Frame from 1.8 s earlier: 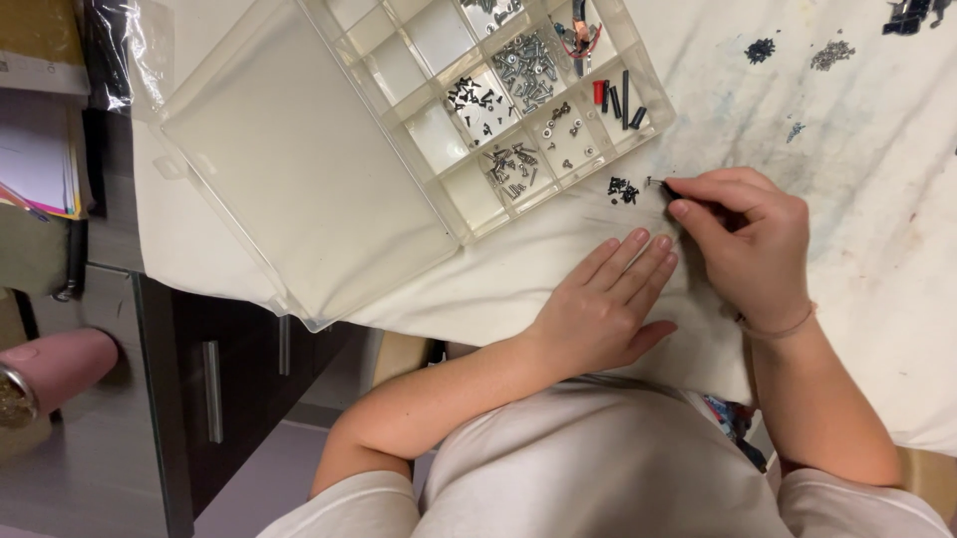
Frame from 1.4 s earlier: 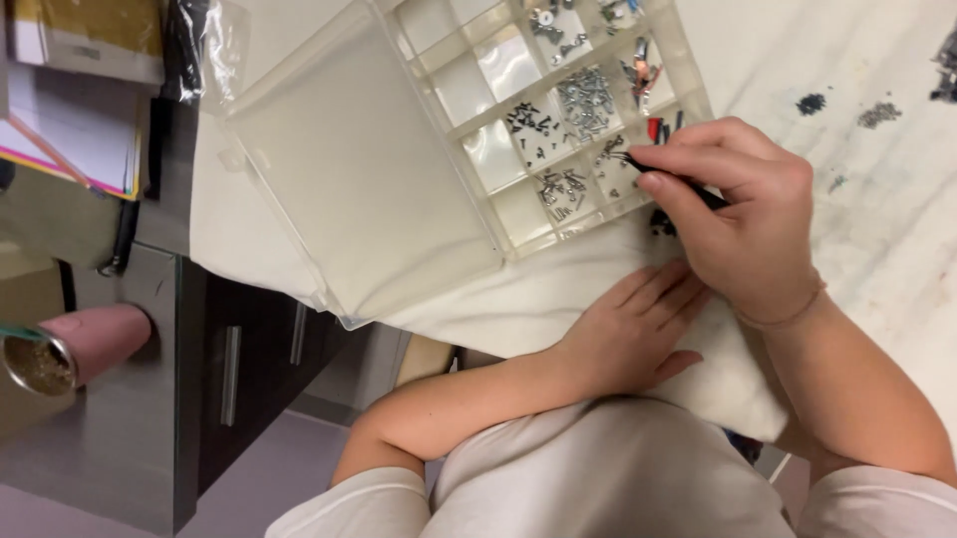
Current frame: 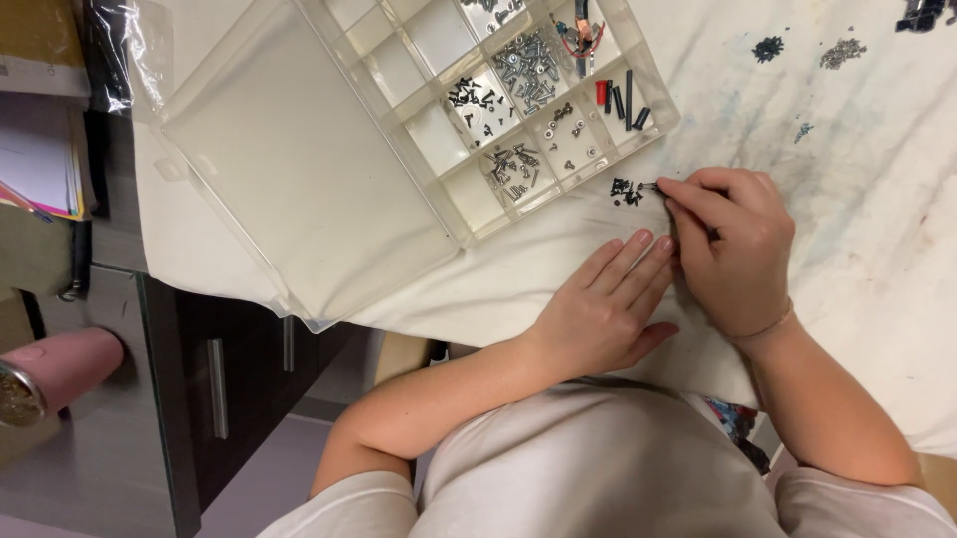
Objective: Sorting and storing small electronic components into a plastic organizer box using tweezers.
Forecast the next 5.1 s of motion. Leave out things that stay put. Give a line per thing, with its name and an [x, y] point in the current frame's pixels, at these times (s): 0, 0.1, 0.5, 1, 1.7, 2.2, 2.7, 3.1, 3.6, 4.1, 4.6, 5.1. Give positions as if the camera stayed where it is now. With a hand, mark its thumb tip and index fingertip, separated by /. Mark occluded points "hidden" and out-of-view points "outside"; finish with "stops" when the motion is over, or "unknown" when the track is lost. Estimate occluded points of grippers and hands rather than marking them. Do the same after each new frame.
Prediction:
black tweezers: [697, 212] [703, 211] [631, 155] [660, 127] [693, 222] [694, 214] [579, 99] [724, 195] [707, 194] [703, 196] [712, 197] [709, 209]
tiny black screw: [640, 187] [646, 187] [568, 135] hidden hidden hidden hidden hidden hidden hidden hidden hidden
right hand: [681, 191]/[663, 185] [684, 193]/[670, 182] [603, 130]/[586, 135] [654, 113]/[634, 106] [678, 199]/[660, 195] [673, 187]/[656, 183] [543, 98]/[516, 98] [694, 187]/[683, 181] [673, 189]/[655, 186] [675, 188]/[651, 188] [674, 191]/[654, 189] [677, 192]/[665, 186]

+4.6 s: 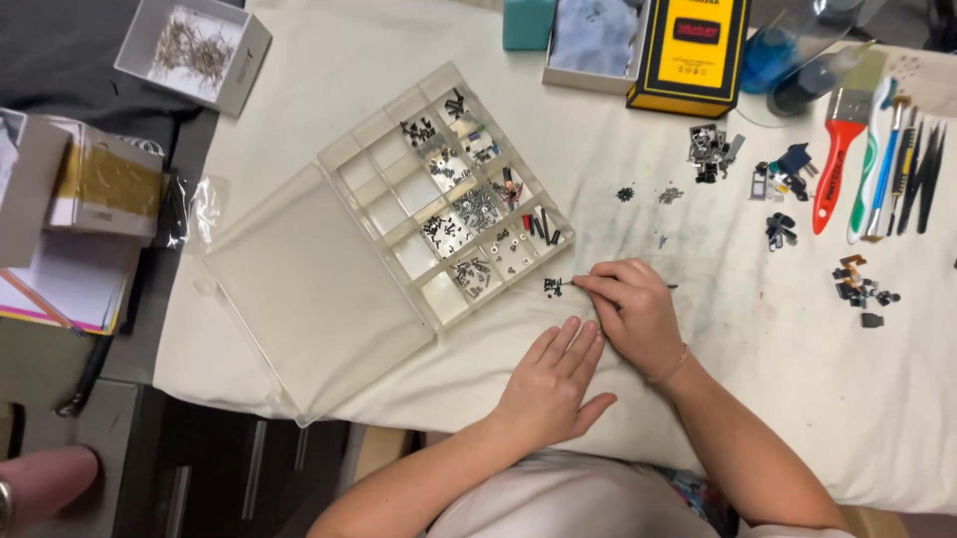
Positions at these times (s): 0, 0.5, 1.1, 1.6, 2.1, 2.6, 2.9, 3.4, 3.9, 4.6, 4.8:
black tweezers: [616, 284] [615, 292] [638, 288] [603, 281] [597, 296] [603, 298] [601, 293] [489, 235] [614, 283] [605, 288] [566, 260]
tiny black screw: hidden hidden hidden hidden hidden [571, 273] [560, 248] hidden hidden hidden hidden
tiny black screw: hidden hidden hidden hidden hidden hidden hidden hidden hidden [562, 282] [520, 262]
right hand: [590, 282]/[576, 282] [592, 282]/[582, 278] [611, 279]/[608, 271] [581, 272]/[573, 260] [582, 297]/[578, 283] [590, 293]/[586, 275] [574, 273]/[574, 254] [478, 233]/[468, 222] [599, 271]/[589, 265] [583, 282]/[577, 277] [543, 258]/[539, 255]

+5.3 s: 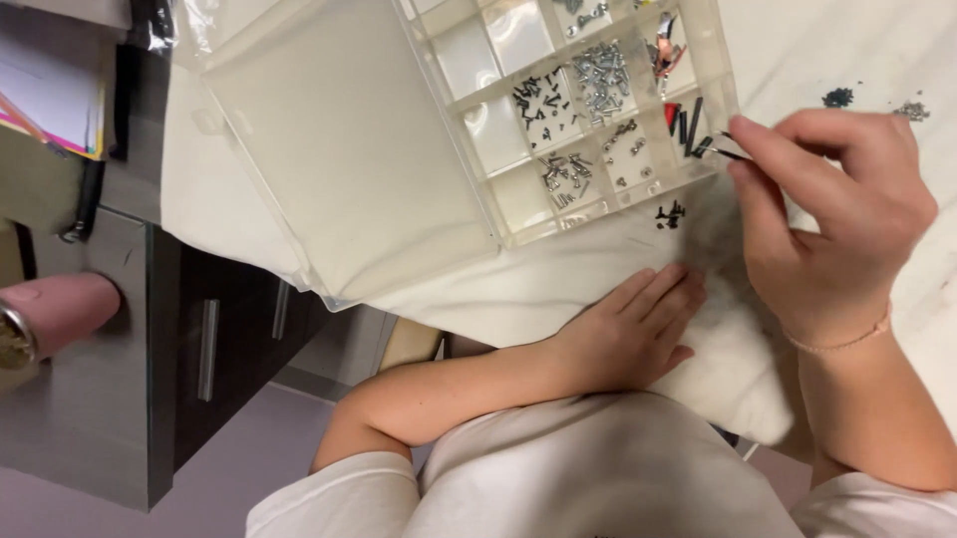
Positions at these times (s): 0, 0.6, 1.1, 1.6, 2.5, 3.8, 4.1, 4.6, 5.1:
black tweezers: [781, 163] [741, 225] [736, 236] [715, 179] [743, 246] stops
right hand: [741, 144]/[730, 131] [707, 215]/[691, 216] [708, 216]/[695, 218] [670, 164]/[670, 157] [726, 223]/[719, 212] [725, 220]/[717, 212] stops

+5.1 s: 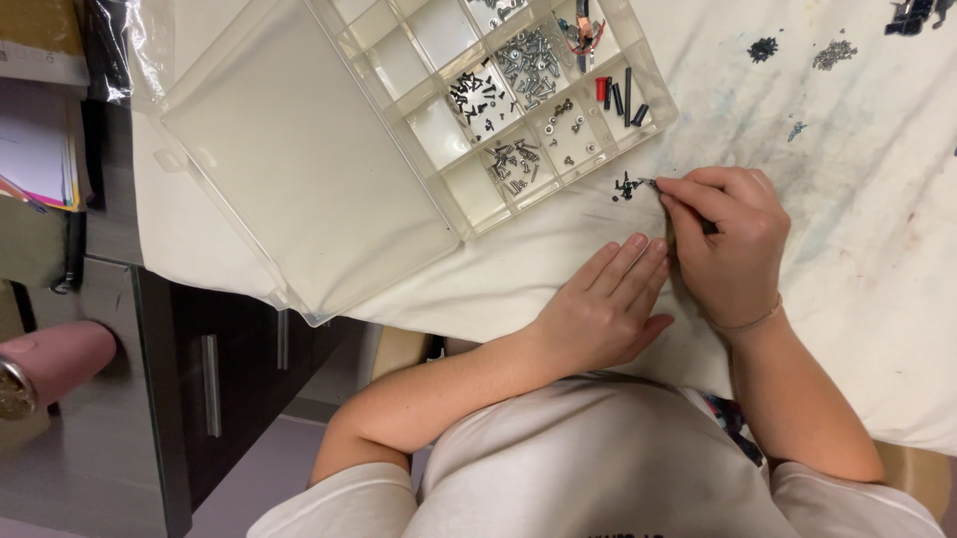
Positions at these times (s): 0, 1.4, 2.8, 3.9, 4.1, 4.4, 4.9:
black tweezers: [694, 209] [686, 205] [687, 217] [694, 221] [705, 219] [705, 180] [622, 75]
right hand: [675, 186]/[661, 184] [670, 176]/[655, 176] [655, 207]/[648, 191] [662, 211]/[652, 201] [666, 205]/[661, 195] [665, 168]/[661, 154] [598, 66]/[589, 43]

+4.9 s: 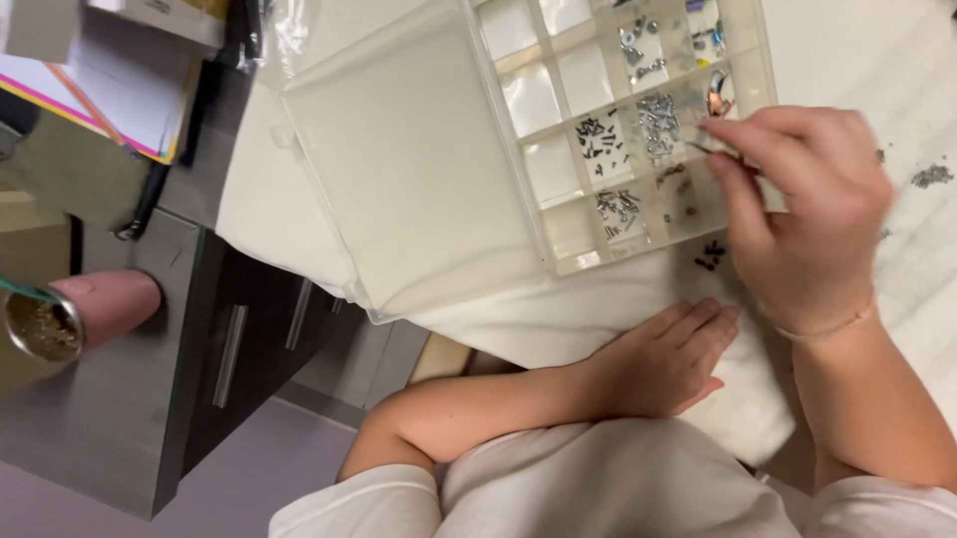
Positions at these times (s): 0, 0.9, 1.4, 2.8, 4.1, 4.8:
black tweezers: [751, 163] [768, 283] [782, 280] [782, 272] [693, 155] [806, 262]
right hand: [727, 149]/[727, 129] [745, 256]/[734, 245] [761, 269]/[758, 253] [754, 259]/[744, 249] [672, 153]/[649, 147] [780, 253]/[750, 246]

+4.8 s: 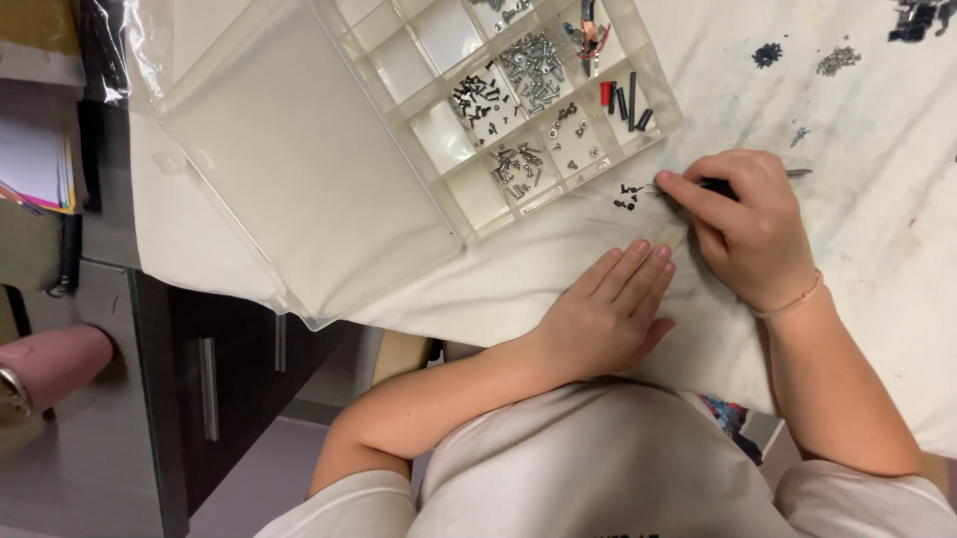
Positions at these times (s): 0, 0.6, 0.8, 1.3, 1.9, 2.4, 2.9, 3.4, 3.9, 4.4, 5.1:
black tweezers: [719, 185] [721, 178] [687, 140] [687, 95] [701, 218] [696, 216] [701, 217] [696, 216] [706, 216] [714, 175] [723, 190]
tiny black screw: hidden [650, 187] [599, 158] hidden hidden hidden hidden hidden hidden hidden hidden
right hand: [694, 181]/[662, 181] [686, 182]/[668, 180] [645, 141]/[626, 140] [636, 85]/[604, 79] [674, 207]/[653, 204] [670, 206]/[644, 206] [669, 207]/[649, 205] [665, 206]/[645, 205] [663, 207]/[647, 203] [676, 156]/[663, 145] [697, 175]/[677, 177]

